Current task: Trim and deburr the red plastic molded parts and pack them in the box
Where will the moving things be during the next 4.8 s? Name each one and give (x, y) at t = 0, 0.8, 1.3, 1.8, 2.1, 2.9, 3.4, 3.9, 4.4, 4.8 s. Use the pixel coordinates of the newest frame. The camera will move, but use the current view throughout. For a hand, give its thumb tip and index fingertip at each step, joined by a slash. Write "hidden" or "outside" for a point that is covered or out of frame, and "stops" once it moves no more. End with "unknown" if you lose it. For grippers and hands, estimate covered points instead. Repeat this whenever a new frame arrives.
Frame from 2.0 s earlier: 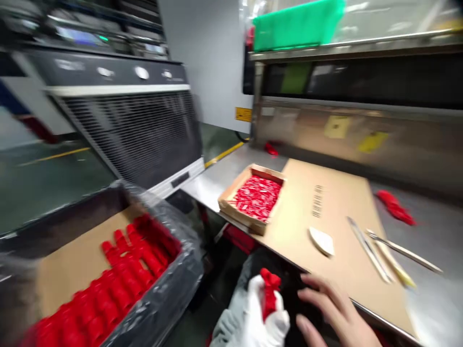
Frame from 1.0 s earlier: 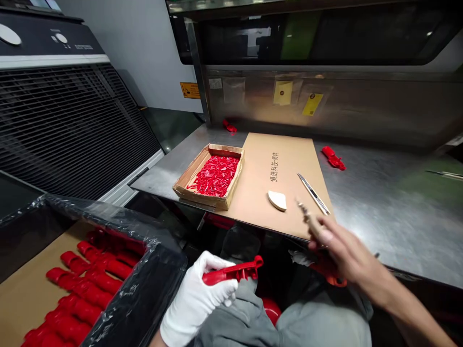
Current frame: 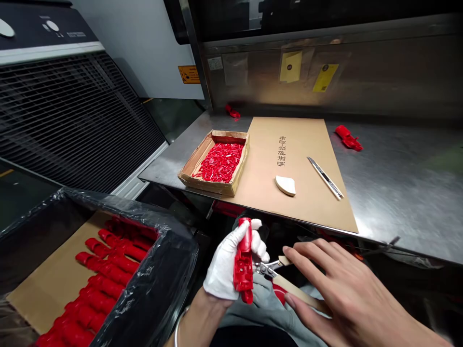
red plastic molded part: (244, 261) (253, 265) (256, 270) (256, 271) (256, 270) (257, 270) (260, 271) (255, 268) (238, 259) (206, 240)
cutting pliers with beige handles: (284, 277) (282, 283) (285, 286) (283, 286) (284, 282) (286, 281) (289, 280) (285, 278) (262, 258) (214, 227)
left hand: (249, 223)/(259, 226) (266, 229)/(265, 229) (272, 234)/(269, 240) (270, 233)/(271, 242) (267, 230)/(268, 236) (268, 231)/(273, 234) (273, 232)/(274, 242) (269, 234)/(274, 238) (243, 221)/(249, 224) (205, 207)/(209, 206)
right hand: (295, 292)/(285, 255) (290, 294)/(279, 258) (295, 290)/(283, 265) (290, 295)/(285, 271) (295, 291)/(286, 268) (292, 294)/(289, 274) (291, 288)/(284, 266) (284, 286)/(290, 280) (267, 266)/(272, 265) (229, 242)/(236, 236)

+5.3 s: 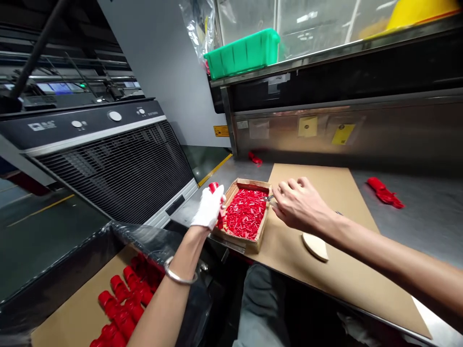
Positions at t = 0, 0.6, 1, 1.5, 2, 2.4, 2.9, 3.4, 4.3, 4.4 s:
red plastic molded part: (218, 206) (289, 258) (295, 235) stops
red plastic molded part: (384, 193) (384, 188) (383, 183) (384, 309) outside outside outside outside outside outside
cutting pliers with beige handles: (273, 200) (401, 206) (385, 187) (447, 330) outside outside outside outside outside outside
left hand: (230, 184)/(222, 193) (296, 224)/(292, 230) (292, 211)/(291, 211) unknown
right hand: (277, 203)/(280, 202) (386, 206)/(402, 202) (378, 192)/(388, 188) (413, 308)/(397, 288) unknown

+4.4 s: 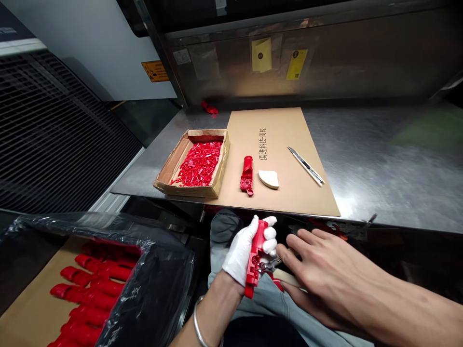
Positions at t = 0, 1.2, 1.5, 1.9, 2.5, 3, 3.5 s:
red plastic molded part: (255, 259) (254, 256) (254, 255) (241, 252) (156, 128) (226, 233) (232, 260)
cutting pliers with beige handles: (282, 274) (282, 271) (279, 267) (265, 261) (227, 148) (338, 167) (354, 169)
left hand: (258, 216)/(274, 220) (253, 218)/(269, 219) (258, 217)/(270, 220) (242, 217)/(255, 217) (157, 123)/(170, 131) (223, 192)/(240, 192) (222, 212)/(239, 213)
right hand: (282, 276)/(286, 261) (280, 271)/(283, 253) (287, 266)/(290, 265) (266, 264)/(275, 259) (231, 151)/(246, 154) (338, 167)/(344, 164) (294, 166)/(299, 162)

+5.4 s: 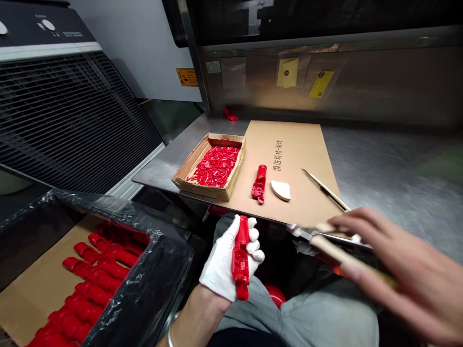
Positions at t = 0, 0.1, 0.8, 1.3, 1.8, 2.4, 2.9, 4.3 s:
red plastic molded part: (241, 258) (243, 261) (251, 275) stops
cutting pliers with beige handles: (329, 242) (306, 276) (289, 294) (289, 294) (289, 295) (290, 292) (289, 294) (286, 290)
left hand: (240, 218)/(255, 223) (243, 220)/(257, 224) (255, 228)/(268, 234) (258, 227)/(270, 238) (261, 231)/(274, 241) (260, 228)/(273, 236) (264, 230)/(276, 240) (264, 229)/(273, 240)
right hand: (353, 259)/(332, 227) (330, 298)/(311, 255) (303, 304)/(296, 277) (304, 308)/(294, 281) (297, 304)/(292, 290) (300, 296)/(287, 262) (314, 294)/(296, 279) (286, 294)/(291, 282)

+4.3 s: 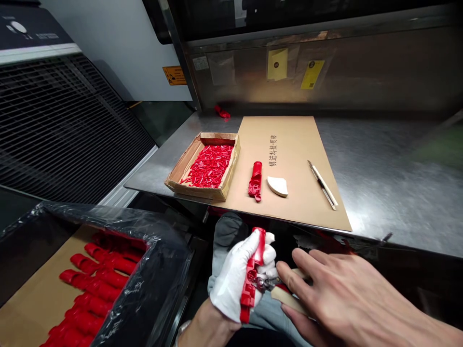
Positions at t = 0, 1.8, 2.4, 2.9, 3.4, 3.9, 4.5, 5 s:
red plastic molded part: (252, 275) (240, 255) (247, 260) (247, 243) (248, 250) (249, 256) (250, 250) (249, 246)
cutting pliers with beige handles: (286, 292) (317, 255) (358, 181) (368, 184) stops
slim utility knife: (323, 185) (323, 185) (323, 185) (323, 179) (302, 248) (291, 255) (293, 250) (293, 249)
left hand: (261, 228)/(272, 239) (240, 216)/(255, 219) (247, 224)/(262, 236) (258, 249)/(256, 234) (257, 254)/(259, 241) (252, 260)/(259, 246) (255, 253)/(261, 241) (255, 248)/(255, 236)
right hand: (288, 293)/(292, 280) (324, 259)/(317, 236) (334, 178)/(338, 171) (322, 181)/(324, 177) (315, 267)/(298, 242) (307, 266)/(289, 243) (305, 264)/(290, 241) (302, 260)/(288, 239)

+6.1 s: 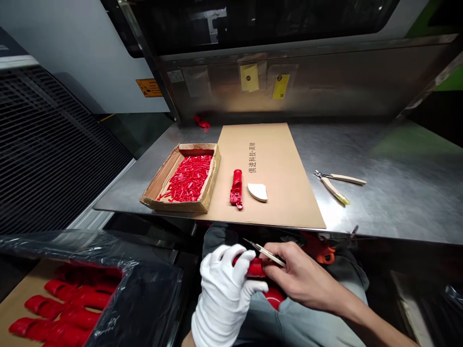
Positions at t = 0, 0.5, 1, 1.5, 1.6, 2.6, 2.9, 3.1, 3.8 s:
red plastic molded part: (236, 189) (236, 189) (236, 189) (236, 189) (236, 189) (236, 189) (236, 189) (236, 189) (256, 179)
red plastic molded part: (252, 268) (249, 272) (237, 264) (237, 265) (237, 263) (236, 259) (242, 261) (238, 263) (233, 190)
slim utility knife: (270, 255) (283, 252) (286, 254) (280, 259) (280, 258) (278, 263) (264, 253) (255, 245) (278, 144)
left hand: (254, 273)/(250, 256) (260, 278)/(255, 265) (249, 272)/(241, 258) (246, 269)/(240, 257) (246, 268)/(240, 256) (239, 260)/(232, 255) (235, 261)/(235, 259) (247, 263)/(242, 261) (236, 194)/(226, 181)
right hand: (266, 268)/(268, 278) (269, 260)/(281, 273) (286, 261)/(277, 249) (283, 266)/(273, 247) (282, 267)/(272, 248) (275, 267)/(284, 282) (251, 258)/(268, 275) (249, 260)/(256, 274) (258, 161)/(261, 168)

